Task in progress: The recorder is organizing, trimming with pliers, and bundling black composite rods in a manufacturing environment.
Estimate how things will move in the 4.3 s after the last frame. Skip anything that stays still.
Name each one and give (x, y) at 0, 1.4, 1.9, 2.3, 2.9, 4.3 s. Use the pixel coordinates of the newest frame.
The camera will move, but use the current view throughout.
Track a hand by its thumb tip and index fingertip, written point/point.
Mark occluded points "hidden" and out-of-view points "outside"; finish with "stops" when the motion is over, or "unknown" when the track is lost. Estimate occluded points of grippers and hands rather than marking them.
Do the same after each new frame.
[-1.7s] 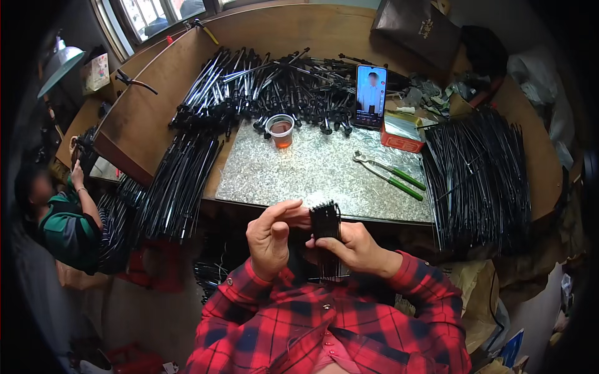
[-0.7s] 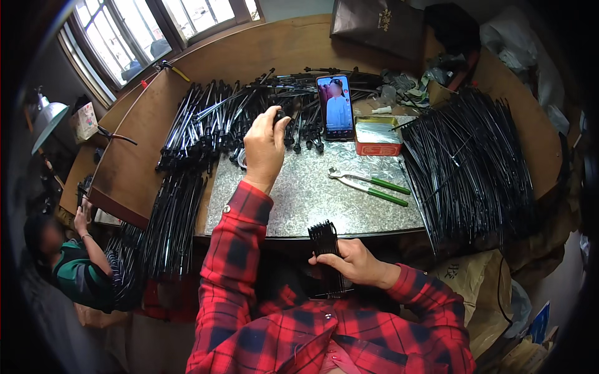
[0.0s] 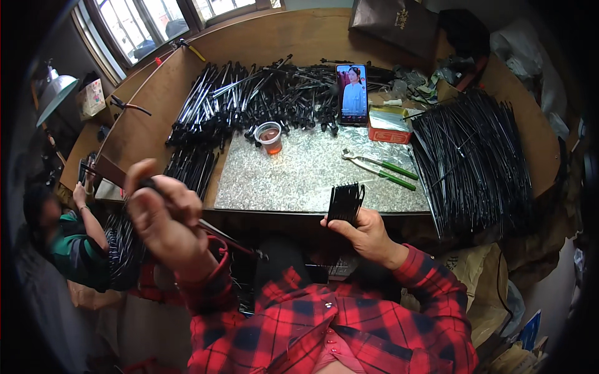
bundle of black umbrella ribs: (343, 215) (273, 242) (274, 240) (274, 240) (271, 236) (274, 235)
umbrella shaft with black cap: (204, 225) (248, 240) (255, 241) (257, 240) (252, 225) (257, 218)
left hand: (134, 194)/(152, 161) (237, 220)/(233, 199) (244, 221)/(240, 200) (249, 224)/(247, 201) (256, 223)/(242, 198) (257, 222)/(250, 200)
right hand: (333, 223)/(327, 222) (267, 251)/(267, 249) (266, 248)/(271, 247) (267, 249)/(272, 248) (266, 247)/(273, 244) (269, 246)/(280, 243)

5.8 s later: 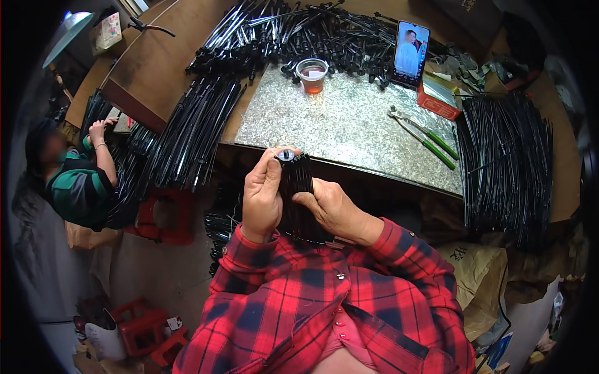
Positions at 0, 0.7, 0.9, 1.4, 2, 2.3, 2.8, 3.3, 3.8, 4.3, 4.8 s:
bundle of black umbrella ribs: (298, 189) (300, 187) (295, 176) (286, 185) (282, 186) (278, 185) (275, 184) (273, 186) (241, 179) (232, 179) (230, 177)
umbrella shaft with black cap: (288, 164) (295, 161) (292, 158) (277, 166) (274, 172) (272, 171) (270, 172) (269, 178) (235, 170) (226, 171) (225, 168)
left hand: (272, 159)/(291, 148) (277, 156)/(284, 150) (311, 176)/(286, 148) (309, 170)/(282, 158) (309, 172)/(290, 166) (304, 168)/(286, 167) (305, 175)/(287, 172) (302, 180)/(284, 183) (269, 167)/(254, 170) (259, 164)/(244, 168) (258, 163)/(242, 168)
right hand: (294, 198)/(301, 194) (293, 200)/(296, 188) (295, 201)/(298, 190) (296, 207)/(297, 195) (292, 203)/(297, 203) (293, 198)/(295, 200) (293, 199)/(292, 200) (295, 199)/(294, 198) (490, 240)/(450, 240) (509, 311)/(483, 316) (540, 310)/(523, 322)

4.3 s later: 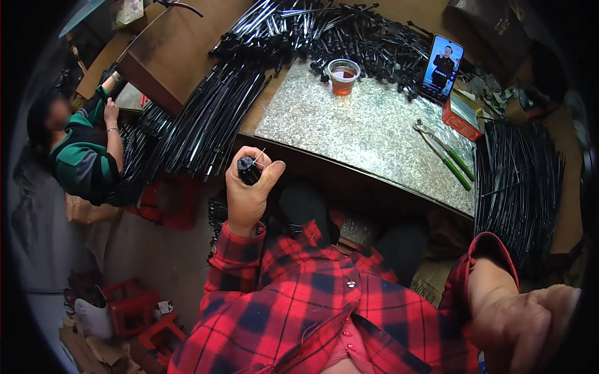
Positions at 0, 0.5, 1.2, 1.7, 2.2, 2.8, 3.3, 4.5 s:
bundle of black umbrella ribs: (251, 175) (249, 172) (288, 194) (238, 190) (271, 181) (290, 188) (312, 188) (316, 198)
umbrella shaft with black cap: (245, 165) (244, 162) (288, 197) (230, 182) (267, 171) (289, 178) (312, 177) (319, 190)
green-handled pliers: (444, 151) (444, 151) (444, 151) (444, 151) (436, 146) (413, 169) (410, 177) (372, 235)
left hand: (281, 163)/(264, 165) (280, 161)/(263, 165) (177, 152)/(194, 175) (277, 172)/(252, 182) (303, 174)/(288, 173) (324, 203)/(305, 174) (349, 205)/(328, 165) (344, 223)/(341, 187)
right hand: (518, 335)/(497, 339) (539, 337)/(523, 346) (308, 239)/(286, 202) (358, 220)/(358, 202) (447, 167)/(457, 165) (413, 202)/(429, 197) (426, 176)/(439, 165) (380, 276)/(379, 257)

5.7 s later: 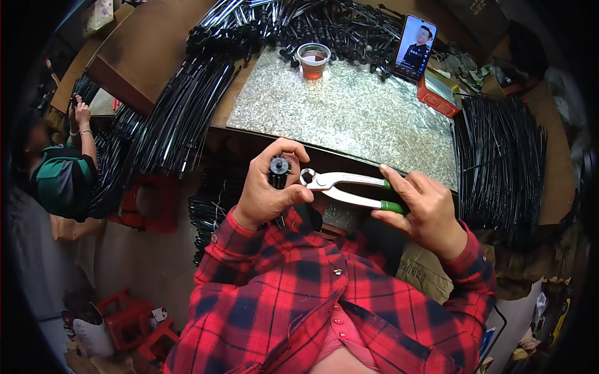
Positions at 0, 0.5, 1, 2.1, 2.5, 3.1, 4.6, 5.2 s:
bundle of black umbrella ribs: (278, 178) (287, 185) (242, 169) (217, 179) (226, 174) (228, 166) (320, 195) (325, 198)
umbrella shaft with black cap: (279, 166) (287, 176) (240, 161) (214, 173) (222, 167) (225, 160) (335, 193) (320, 145)
green-handled pliers: (354, 190) (348, 199) (362, 147) (375, 130) stops
clear plastic cup of tea: (314, 61) (314, 61) (314, 61) (367, 54) (453, 51) (430, 47) (458, 68) (458, 68)
left hand: (319, 195)/(304, 159) (322, 195)/(310, 179) (276, 158)/(263, 140) (245, 169)/(235, 154) (252, 166)/(243, 150) (257, 162)/(248, 143) (164, 279)/(201, 181) (324, 179)/(317, 139)
right hand: (379, 214)/(386, 165) (375, 223)/(378, 174) (382, 164)/(388, 140) (352, 58)/(366, 30) (442, 50)/(454, 40) (417, 55)/(431, 46) (363, 160)/(334, 161) (315, 212)/(320, 209)

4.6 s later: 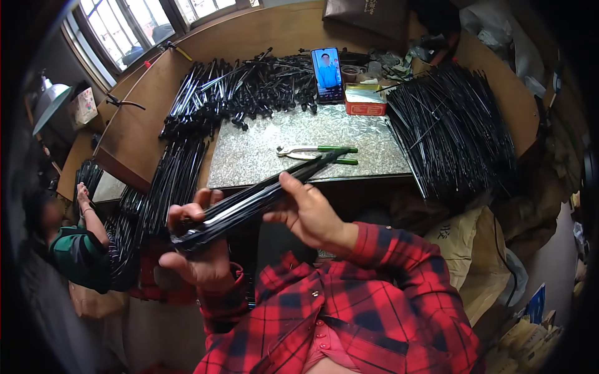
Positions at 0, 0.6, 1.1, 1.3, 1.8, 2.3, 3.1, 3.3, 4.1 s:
bundle of black umbrella ribs: (253, 203) (285, 218) (274, 205) (262, 203) (259, 208) (266, 211) (265, 211) (266, 210) (267, 204)
umbrella shaft with black cap: (262, 199) (268, 180) (264, 174) (250, 177) (248, 180) (256, 180) (250, 184) (252, 180) (248, 188)
left hand: (160, 263)/(177, 202) (276, 202)/(264, 176) (267, 188)/(262, 176) (253, 189)/(246, 180) (251, 191)/(242, 177) (252, 192)/(250, 177) (262, 192)/(247, 179) (263, 194)/(248, 174) (252, 197)/(248, 180)
right hand: (287, 175)/(268, 183) (282, 232)/(288, 230) (275, 220)/(279, 217) (271, 211)/(281, 185) (264, 213)/(265, 205) (274, 210)/(277, 205) (272, 207)/(275, 203) (273, 205)/(277, 201) (276, 208)/(271, 194)

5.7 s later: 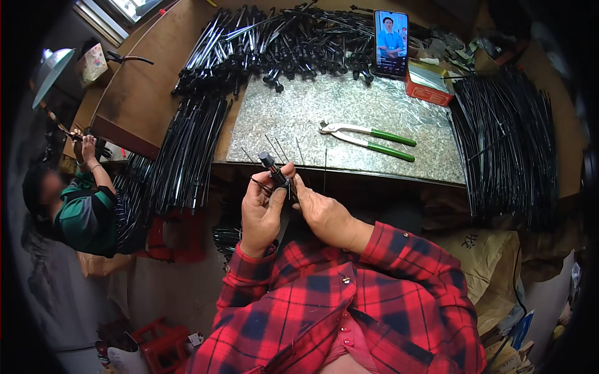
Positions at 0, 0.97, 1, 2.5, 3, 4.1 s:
umbrella shaft with black cap: (279, 177) (282, 171) (283, 171) (288, 166) (286, 165) (287, 173)
left hand: (283, 188)/(276, 172) (295, 190)/(284, 168) (295, 191)/(284, 168) (297, 184)/(295, 167) (298, 184)/(296, 165) (304, 179)/(299, 164)
right hand: (297, 206)/(296, 176) (304, 200)/(301, 190) (302, 201)/(300, 193) (300, 201)/(305, 197) (300, 199)/(309, 194) (312, 205)/(323, 200)

